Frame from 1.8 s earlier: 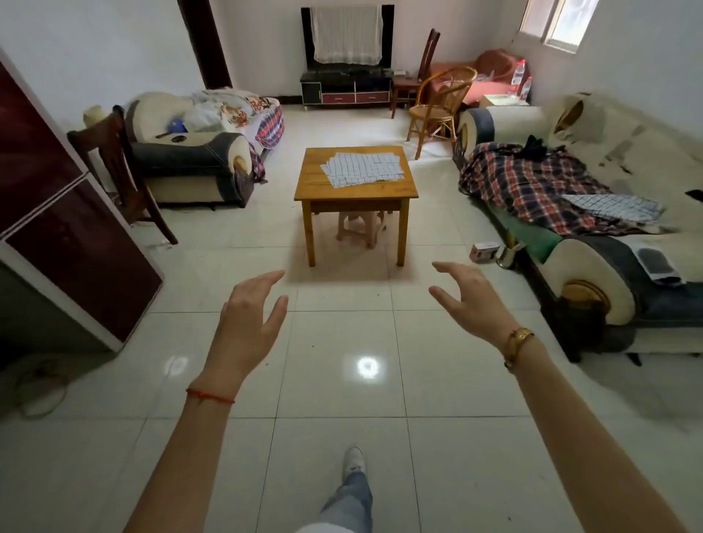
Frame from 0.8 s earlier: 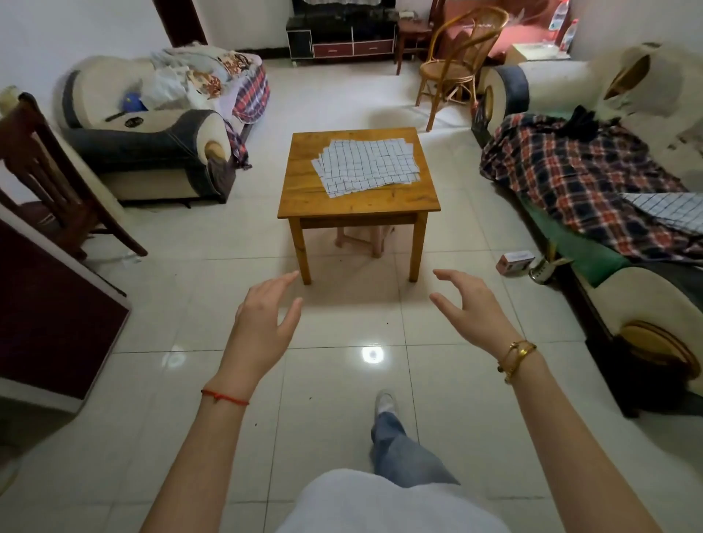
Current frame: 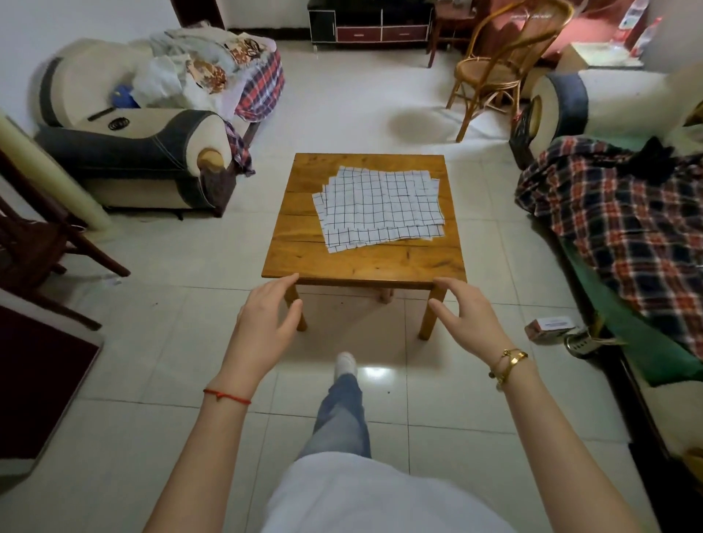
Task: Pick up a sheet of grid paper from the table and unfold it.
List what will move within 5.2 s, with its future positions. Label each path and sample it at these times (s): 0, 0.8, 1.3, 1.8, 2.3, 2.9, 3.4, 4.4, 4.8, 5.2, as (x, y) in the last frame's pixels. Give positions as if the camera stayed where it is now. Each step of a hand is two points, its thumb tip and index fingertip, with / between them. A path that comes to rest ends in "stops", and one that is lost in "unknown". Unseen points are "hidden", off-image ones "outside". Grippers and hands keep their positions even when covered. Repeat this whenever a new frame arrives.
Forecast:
white grid paper sheet: (383, 203) (383, 203) (383, 203) (383, 203) (383, 201) (371, 184) (369, 164) (382, 143) (378, 131) (377, 122)
left hand: (299, 299)/(296, 271) (316, 162)/(316, 151) (315, 173)/(317, 163) (313, 193)/(317, 185) (316, 213)/(321, 206) (330, 184)/(333, 184) (354, 142)/(350, 147) (340, 92)/(339, 90) (337, 66)/(338, 65) (337, 63)/(340, 55)
right hand: (430, 299)/(433, 277) (391, 174)/(396, 168) (366, 177)/(368, 173) (338, 203)/(341, 198) (344, 225)/(341, 218) (346, 189)/(346, 190) (361, 152)/(361, 146) (426, 73)/(425, 79) (436, 67)/(438, 73) (437, 69)/(437, 76)

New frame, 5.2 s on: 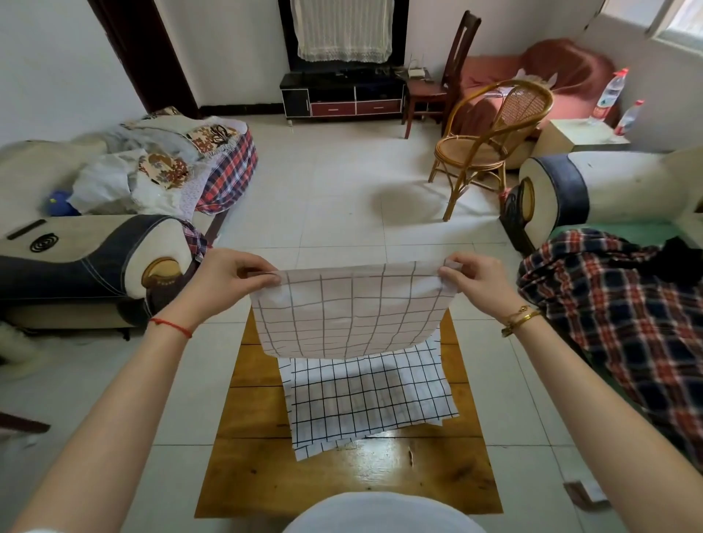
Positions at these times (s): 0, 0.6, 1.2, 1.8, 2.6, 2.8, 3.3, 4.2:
white grid paper sheet: (354, 311) (351, 322) (345, 333) (351, 343) (350, 363) (348, 365) (351, 370) (348, 371)
left hand: (278, 281)/(282, 272) (280, 266)/(285, 262) (293, 267)/(300, 265) (299, 317)/(305, 316) (302, 363)/(309, 354) (309, 353)/(310, 337) (318, 359)/(310, 334) (304, 356)/(297, 349)
right hand: (441, 268)/(441, 275) (422, 255)/(421, 262) (403, 263)/(403, 270) (407, 311)/(405, 318) (385, 358)/(386, 347) (351, 347)/(353, 333) (322, 352)/(322, 338) (365, 360)/(369, 340)

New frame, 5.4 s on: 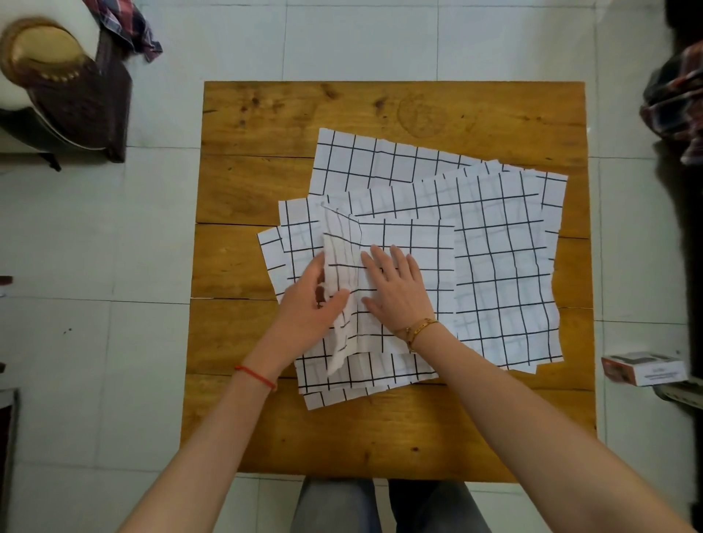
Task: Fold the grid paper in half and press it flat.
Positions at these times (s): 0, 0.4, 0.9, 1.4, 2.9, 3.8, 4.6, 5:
white grid paper sheet: (384, 286) (405, 285) stops
left hand: (351, 287)/(342, 250) (423, 289)/(405, 238) (394, 284)/(381, 248) (376, 240)/(358, 223) (366, 258)/(370, 219) (353, 280)/(364, 244) (360, 348)/(365, 325) (362, 292)/(356, 283)
right hand: (364, 302)/(368, 256) (429, 272)/(428, 251) (458, 247)/(466, 277) (453, 236)/(464, 230) (382, 261)/(381, 229) (394, 266)/(391, 238) (416, 257)/(414, 229) (455, 286)/(460, 287)

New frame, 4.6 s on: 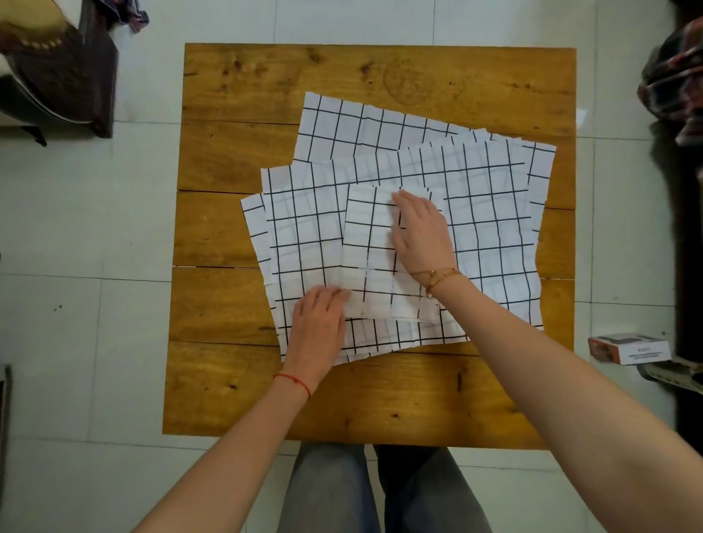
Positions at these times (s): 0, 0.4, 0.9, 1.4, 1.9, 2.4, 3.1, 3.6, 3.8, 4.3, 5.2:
white grid paper sheet: (390, 254) (389, 254) (392, 241) (401, 259) (390, 270) (390, 271) (391, 271) (392, 268) (391, 269) (390, 270) (357, 255)
left hand: (341, 314)/(347, 292) (345, 260)/(339, 252) (350, 246)/(343, 239) (344, 255)/(347, 238) (352, 257)/(340, 236) (363, 289)/(351, 246) (356, 299)/(349, 259) (350, 341)/(354, 299) (350, 336)/(353, 297) (360, 311)/(336, 294) (325, 284)/(322, 280)
right hand: (398, 224)/(397, 196) (437, 255)/(444, 256) (441, 242)/(449, 251) (461, 229)/(462, 241) (438, 246)/(447, 239) (367, 282)/(357, 246) (417, 273)/(418, 241) (400, 331)/(391, 301) (443, 326)/(436, 299) (408, 238)/(407, 235) (372, 246)/(373, 247)

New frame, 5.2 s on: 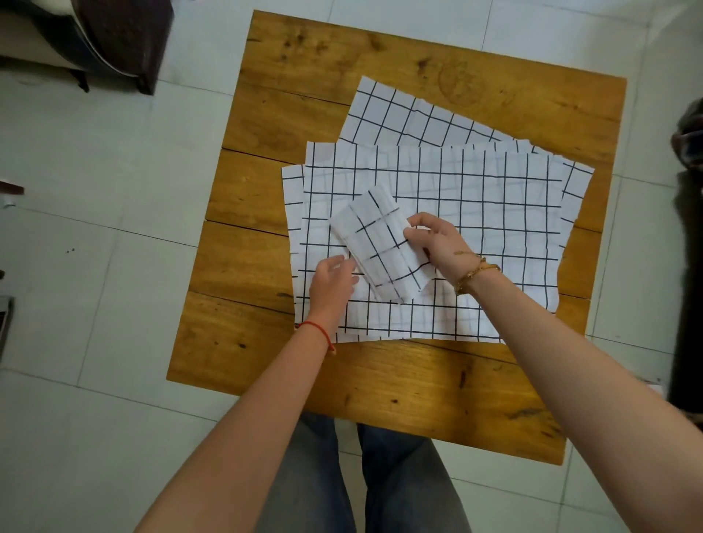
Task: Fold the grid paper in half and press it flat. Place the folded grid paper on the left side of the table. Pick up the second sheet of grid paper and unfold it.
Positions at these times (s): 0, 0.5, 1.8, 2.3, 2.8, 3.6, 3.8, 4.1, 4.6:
white grid paper sheet: (381, 244) (308, 269) (218, 327) (219, 335) stops
white grid paper sheet: (434, 225) (434, 225) (434, 225) (429, 242) (428, 253) (495, 228) (561, 220) (591, 191) (513, 189)
left hand: (352, 260)/(349, 258) (275, 277)/(270, 268) (196, 321)/(197, 295) (272, 317)/(285, 292) (346, 294)/(354, 287) (583, 247)/(544, 249) (614, 227)/(593, 220) unknown
right hand: (406, 231)/(408, 231) (334, 265)/(335, 264) (300, 309)/(310, 302) (322, 313)/(322, 312) (346, 322)/(367, 298) outside unknown

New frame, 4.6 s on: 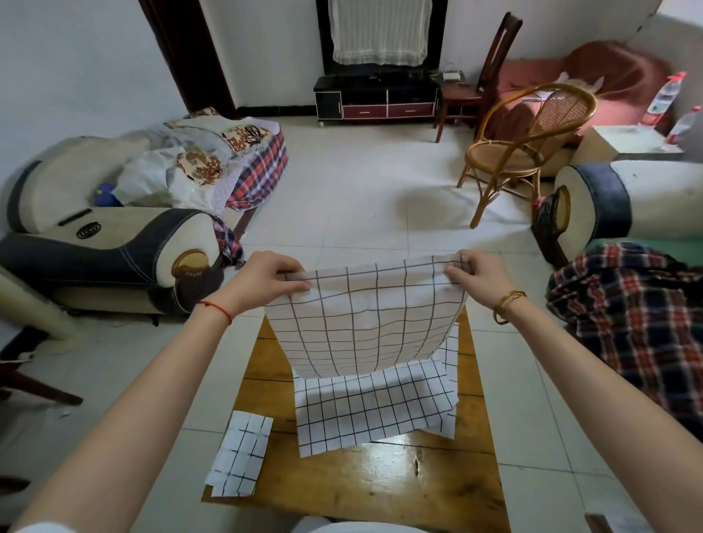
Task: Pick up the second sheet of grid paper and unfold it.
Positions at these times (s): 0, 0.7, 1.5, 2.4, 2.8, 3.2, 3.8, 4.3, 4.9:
white grid paper sheet: (364, 319) (348, 328) (343, 344) (345, 382) (344, 382) (344, 385) (342, 384) (346, 380) (347, 374)
left hand: (310, 285)/(305, 284) (299, 267)/(301, 265) (298, 307)/(304, 304) (300, 417)/(308, 415) (297, 368)/(300, 369) (298, 348)/(296, 361) (306, 348)/(303, 353) (300, 350)/(297, 354) (314, 374)/(315, 352)
right hand: (446, 269)/(463, 280) (409, 264)/(422, 275) (404, 307)/(405, 310) (398, 410)/(396, 414) (400, 366)/(401, 371) (398, 356)/(400, 353) (397, 357)/(396, 359) (396, 351)/(398, 351) (327, 368)/(326, 352)

